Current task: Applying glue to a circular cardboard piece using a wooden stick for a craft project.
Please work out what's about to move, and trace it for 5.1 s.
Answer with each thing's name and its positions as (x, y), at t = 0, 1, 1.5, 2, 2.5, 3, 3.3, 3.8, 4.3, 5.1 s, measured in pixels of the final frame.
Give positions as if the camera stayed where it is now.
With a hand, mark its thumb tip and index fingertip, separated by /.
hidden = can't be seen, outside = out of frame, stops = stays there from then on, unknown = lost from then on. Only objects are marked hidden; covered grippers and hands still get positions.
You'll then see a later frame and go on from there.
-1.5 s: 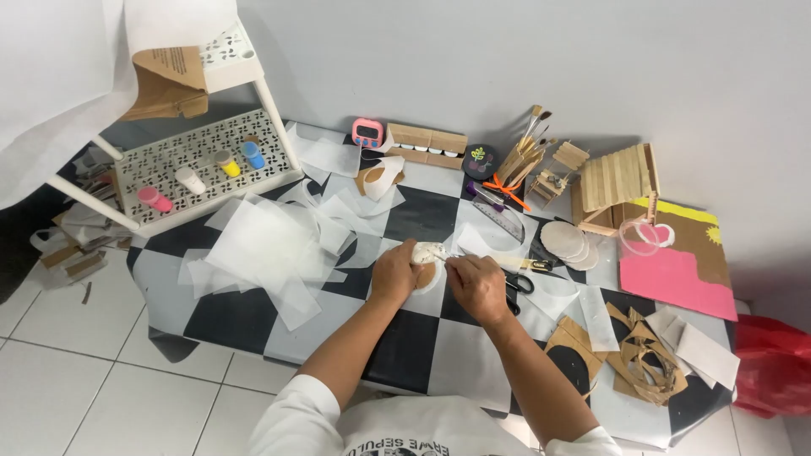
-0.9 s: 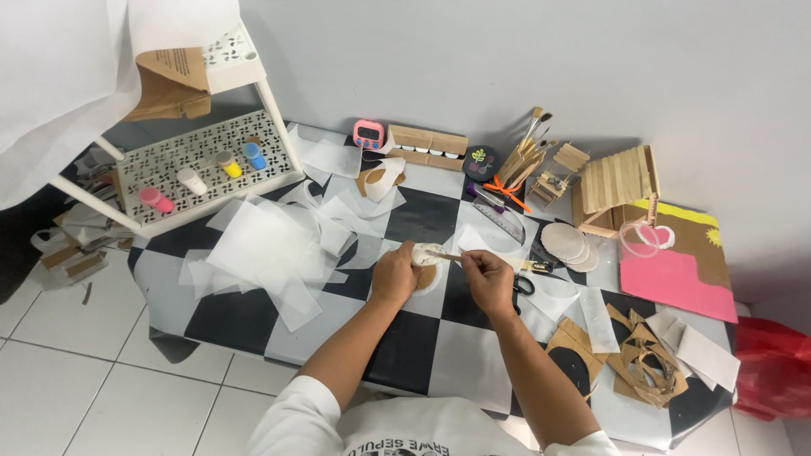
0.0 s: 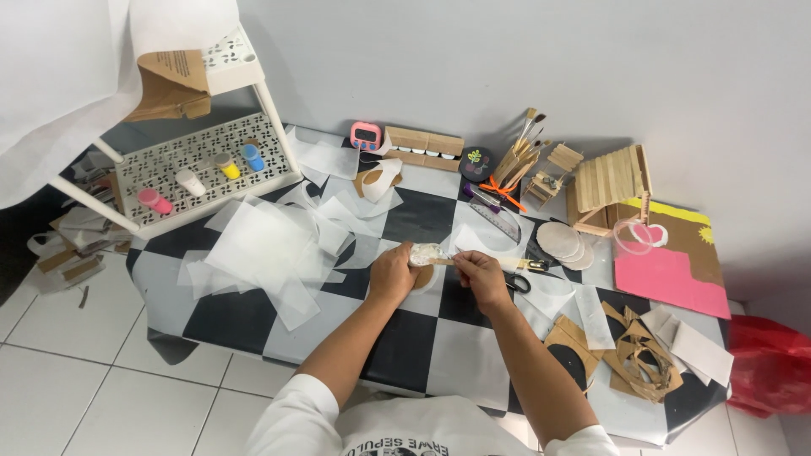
small cup of white glue: (423, 255) (406, 243) (407, 220) stops
flat wooden craft stick: (442, 261) (449, 239) (443, 239) (449, 233) (452, 255) (447, 255) (445, 256) (451, 256) (456, 260) (453, 264)
cardboard circle with white paper backing: (421, 276) (421, 276) (421, 276) (415, 269) (415, 266) (413, 263) stops
left hand: (422, 266)/(411, 248) (422, 256)/(401, 243) (412, 236)/(391, 217) (413, 268)/(416, 265) (415, 274)/(423, 270) (415, 275)/(426, 266) (414, 275)/(425, 266) (415, 275)/(426, 267) (410, 268)/(417, 269) (410, 269)/(419, 271)
right hand: (455, 259)/(451, 260) (466, 253)/(461, 258) (461, 253)/(459, 255) (469, 242)/(470, 245) (471, 257)/(468, 252) (464, 261)/(461, 255) (459, 263)/(457, 256) (467, 263)/(463, 258) (472, 266)/(468, 262) (465, 270)/(460, 266)

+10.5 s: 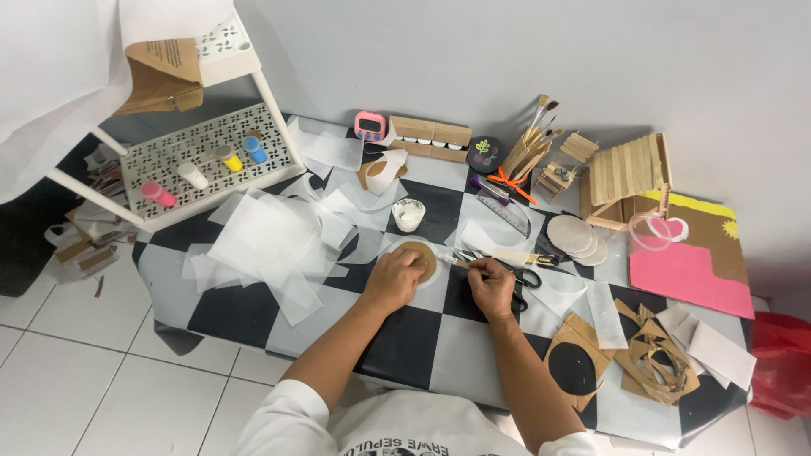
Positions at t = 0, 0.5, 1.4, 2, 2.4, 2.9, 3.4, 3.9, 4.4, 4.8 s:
left hand: (414, 275)/(425, 270) (423, 279)/(429, 267) (423, 278)/(429, 266) (424, 277)/(430, 266) (425, 277)/(431, 266) (426, 277)/(429, 268) (426, 278)/(428, 270) (426, 280)/(421, 276) (432, 280)/(426, 265) (433, 280)/(426, 262)
right hand: (476, 269)/(470, 264) (474, 270)/(467, 260) (462, 283)/(457, 272) (461, 273)/(456, 261) stops

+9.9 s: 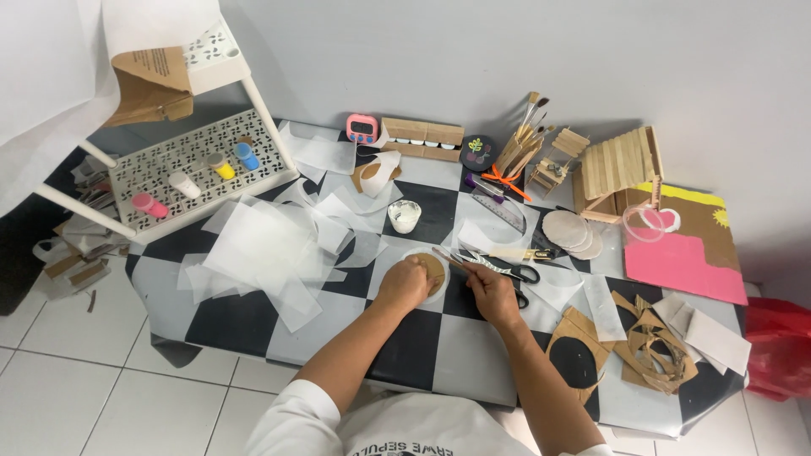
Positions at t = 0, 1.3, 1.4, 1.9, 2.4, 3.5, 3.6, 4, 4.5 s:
right hand: (471, 276)/(462, 268) (469, 269)/(465, 264) (463, 272)/(462, 264) (473, 276)/(465, 266) (462, 262)/(453, 251) (470, 273)/(460, 260) (468, 275)/(460, 263) (468, 274)/(460, 265) (470, 281)/(462, 272)

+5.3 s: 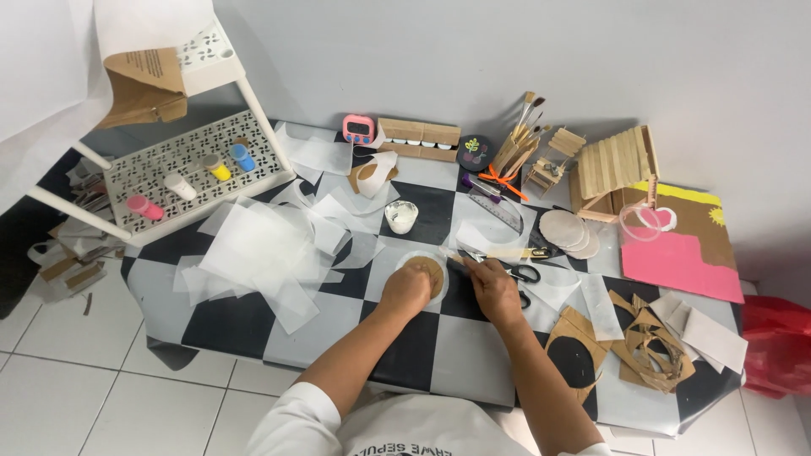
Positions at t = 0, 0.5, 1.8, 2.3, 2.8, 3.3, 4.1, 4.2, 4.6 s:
flat wooden craft stick: (457, 258) (462, 238) (462, 250) (459, 265) (459, 270) (458, 263) (458, 265) (456, 264) (449, 264)
left hand: (431, 279)/(423, 275) (406, 245)/(378, 217) (393, 248)/(390, 227) (431, 287)/(432, 286) stops
right hand: (473, 270)/(464, 259) (475, 246)/(477, 236) (481, 256)/(480, 249) (476, 276)/(469, 269) (473, 283)/(467, 276) (473, 277)/(465, 266) (473, 278)/(466, 269) (469, 277)/(462, 267) (465, 277)/(458, 269)

